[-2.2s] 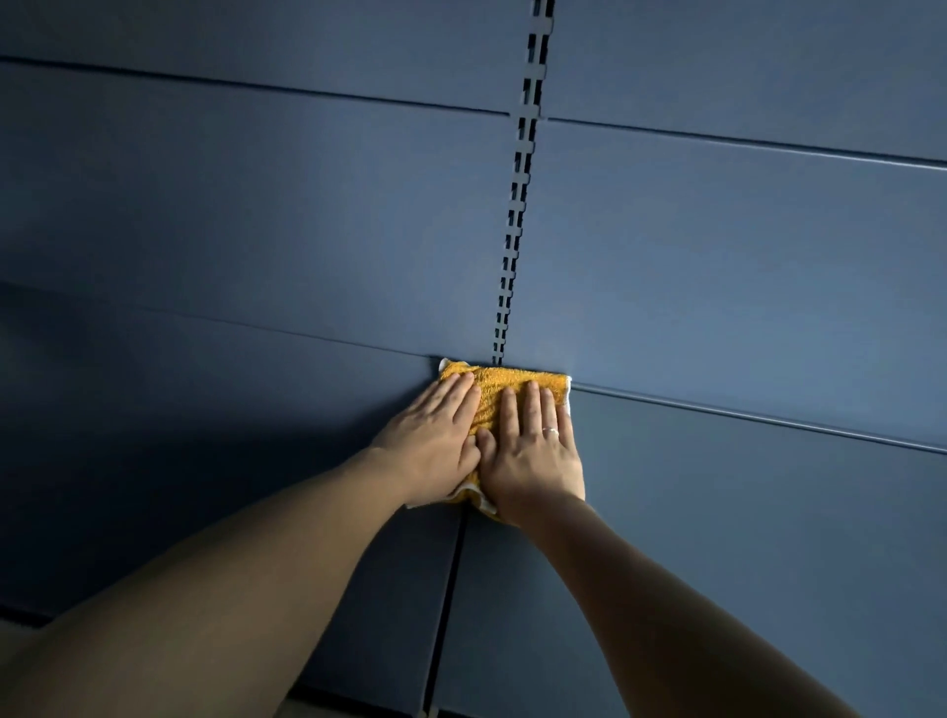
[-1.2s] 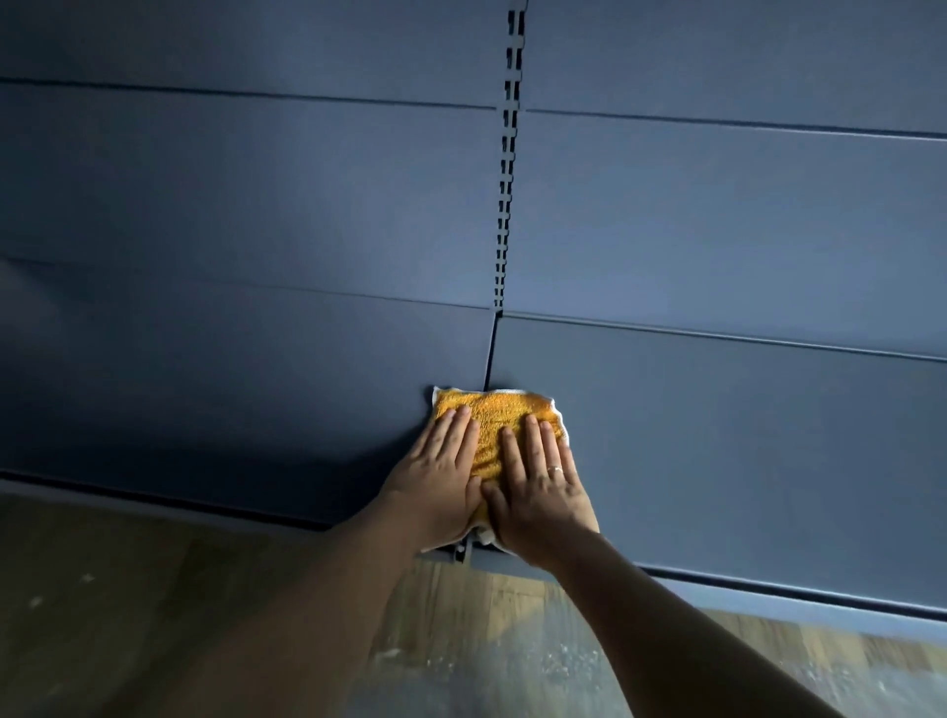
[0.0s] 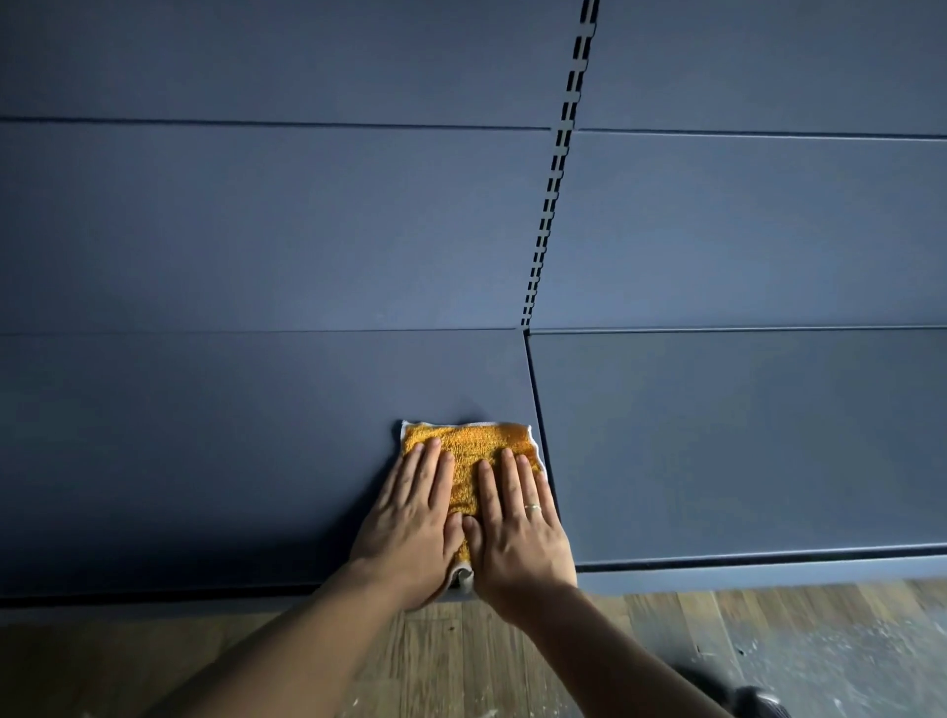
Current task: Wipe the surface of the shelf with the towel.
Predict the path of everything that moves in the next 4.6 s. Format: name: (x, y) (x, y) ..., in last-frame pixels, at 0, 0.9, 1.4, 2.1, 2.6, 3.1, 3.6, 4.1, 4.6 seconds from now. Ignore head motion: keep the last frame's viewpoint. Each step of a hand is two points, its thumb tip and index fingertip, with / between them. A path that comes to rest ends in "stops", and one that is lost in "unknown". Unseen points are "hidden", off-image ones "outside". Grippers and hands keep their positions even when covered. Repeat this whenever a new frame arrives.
yellow towel with white trim: (466, 491) (470, 375) (462, 372) (406, 399) (412, 484) (410, 492) (329, 506) (333, 446) (356, 376)
left hand: (459, 502)/(443, 447) (462, 371)/(451, 332) (451, 371)/(441, 329) (397, 405)/(387, 359) (398, 490)/(381, 459) (395, 518)/(378, 477) (306, 549)/(300, 497) (319, 456)/(319, 394) (346, 384)/(338, 337)
right hand: (469, 511)/(491, 474) (473, 375)/(485, 340) (458, 369)/(478, 336) (405, 405)/(426, 364) (411, 514)/(438, 487) (416, 510)/(441, 472) (327, 538)/(365, 495) (329, 454)/(368, 408) (350, 373)/(378, 339)

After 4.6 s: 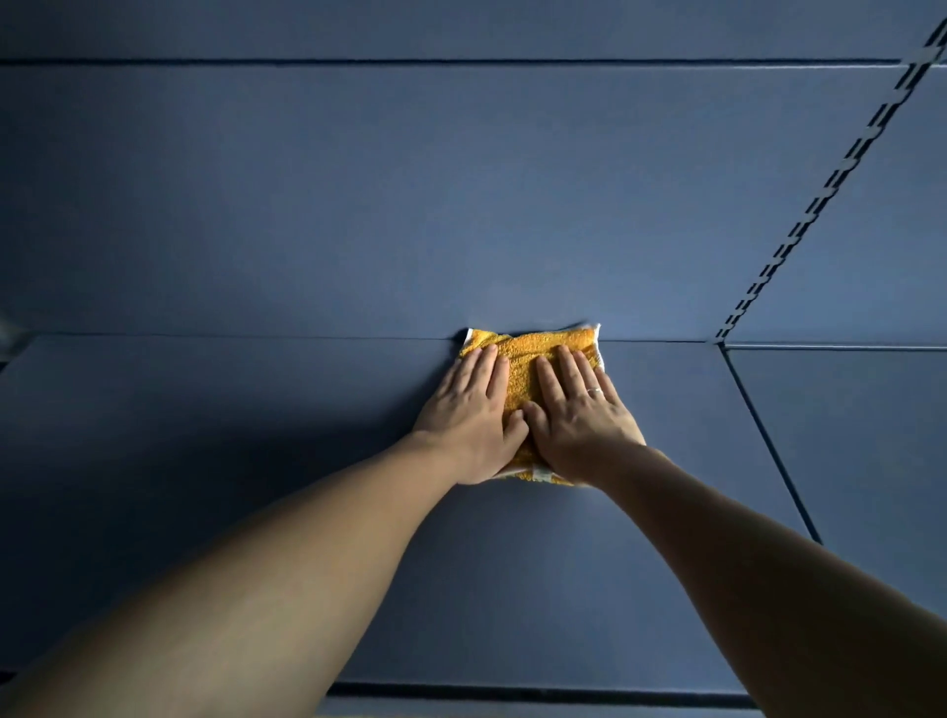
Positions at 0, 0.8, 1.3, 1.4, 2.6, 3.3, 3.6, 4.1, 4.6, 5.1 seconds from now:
yellow towel with white trim: (525, 397) (446, 407) (455, 554) (454, 563) (384, 419) (394, 402) (392, 398) (337, 390) (273, 528) (273, 539)
left hand: (517, 407)/(499, 348) (434, 426)/(420, 365) (435, 609)/(421, 524) (434, 615)/(422, 525) (367, 419)/(364, 362) (373, 403)/(371, 349) (373, 396)/(371, 341) (315, 393)/(311, 340) (244, 562)/(259, 471) (264, 562)/(259, 479)
right hand: (527, 394)/(547, 351) (445, 415)/(471, 369) (455, 592)/(491, 528) (454, 600)/(493, 539) (368, 417)/(413, 368) (382, 401)/(416, 354) (381, 394)/(415, 351) (325, 392)/(361, 348) (251, 561)/(317, 478) (243, 585)/(309, 493)

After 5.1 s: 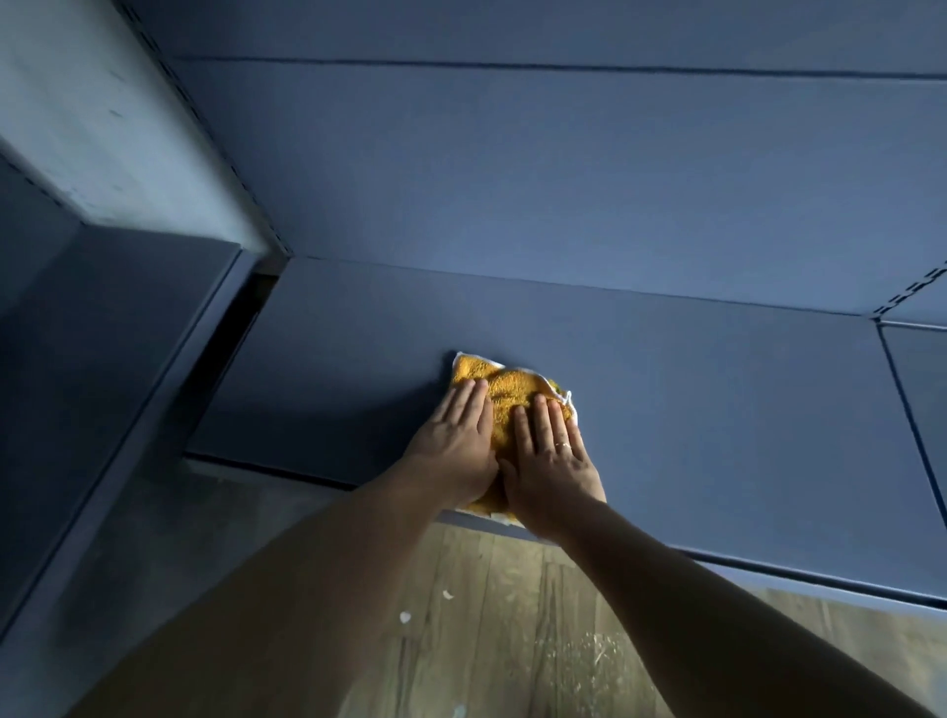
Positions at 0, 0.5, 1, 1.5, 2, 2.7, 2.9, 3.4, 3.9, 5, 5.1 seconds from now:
yellow towel with white trim: (505, 428) (464, 425) (453, 385) (467, 323) (414, 312) (379, 409) (382, 409) (328, 376) (356, 306) (255, 370) (249, 380)
left hand: (497, 442)/(486, 385) (454, 429)/(458, 380) (440, 378)/(449, 332) (459, 316)/(464, 275) (402, 306)/(407, 268) (360, 417)/(370, 371) (364, 420)/(373, 378) (308, 378)/(323, 327) (351, 301)/(355, 260) (236, 379)/(254, 336) (230, 390)/(248, 346)
right hand: (505, 452)/(523, 400) (459, 440)/(487, 408) (451, 387)/(481, 369) (462, 323)/(494, 288) (410, 310)/(435, 278) (376, 424)/(412, 397) (375, 419)/(413, 396) (324, 392)/(361, 370) (342, 305)/(379, 275) (237, 385)/(279, 342) (230, 396)/(273, 352)

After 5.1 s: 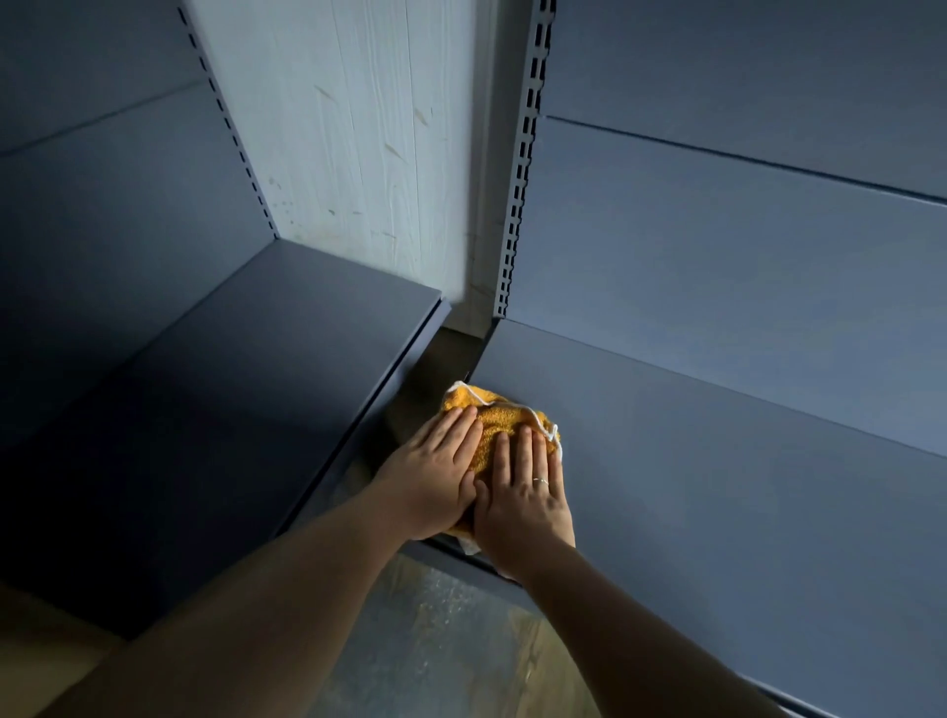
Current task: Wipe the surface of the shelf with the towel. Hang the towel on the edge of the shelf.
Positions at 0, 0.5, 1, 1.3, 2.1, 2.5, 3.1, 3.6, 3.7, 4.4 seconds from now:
yellow towel with white trim: (487, 456) (483, 509) (496, 578) (533, 606) hidden hidden hidden hidden hidden hidden
left hand: (475, 466)/(477, 412) (474, 528)/(469, 466) (472, 534)/(465, 507) (499, 560)/(488, 546) unknown
right hand: (483, 476)/(507, 426) (467, 544)/(494, 493) (520, 528)/(521, 510) (588, 555)/(575, 545) unknown

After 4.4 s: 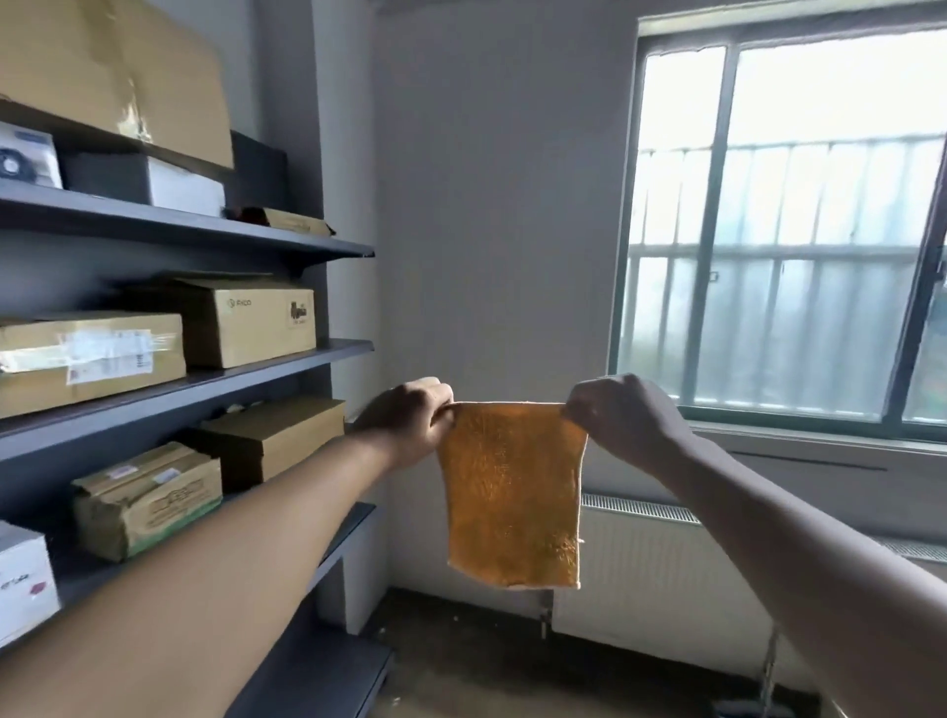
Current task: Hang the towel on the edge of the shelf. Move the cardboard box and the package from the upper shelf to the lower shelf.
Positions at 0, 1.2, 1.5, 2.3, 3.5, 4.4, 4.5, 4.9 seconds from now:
yellow towel with white trim: (512, 493) (427, 349) (381, 343) (357, 349) stops
left hand: (455, 405)/(442, 420) (410, 321)/(406, 326) (359, 317)/(359, 321) (322, 323)/(318, 322) (340, 336)/(331, 341) (251, 305)/(227, 290) stops
right hand: (566, 402)/(568, 410) (449, 317)/(446, 319) (394, 313)/(388, 314) (351, 324)/(344, 321) (342, 336)/(332, 343) (297, 296)/(294, 288) (296, 296)/(295, 288) (298, 301)/(304, 287)

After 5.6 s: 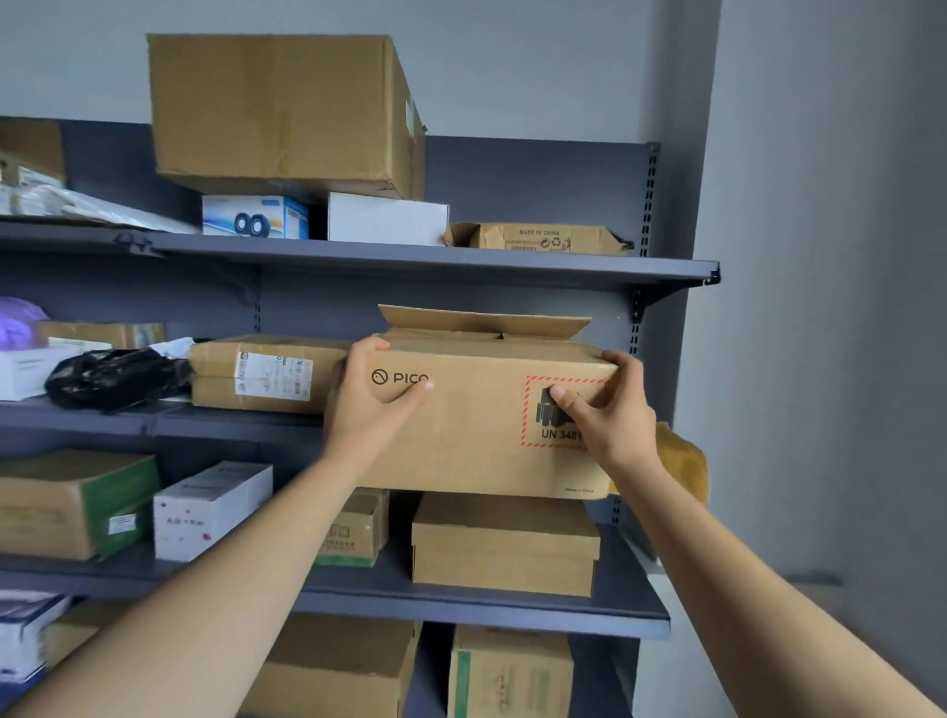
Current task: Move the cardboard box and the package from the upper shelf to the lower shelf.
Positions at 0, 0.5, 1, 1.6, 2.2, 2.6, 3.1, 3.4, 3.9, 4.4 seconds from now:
PICO cardboard box: (481, 412) (548, 627) outside outside outside outside outside outside outside hidden
left hand: (427, 383)/(388, 346) (447, 544)/(399, 491) outside outside outside outside outside outside (437, 710)/(418, 673) (304, 391)/(298, 364)
right hand: (556, 386)/(603, 354) (634, 550)/(691, 503) outside outside outside outside outside outside (468, 716)/(500, 674) (344, 397)/(396, 365)

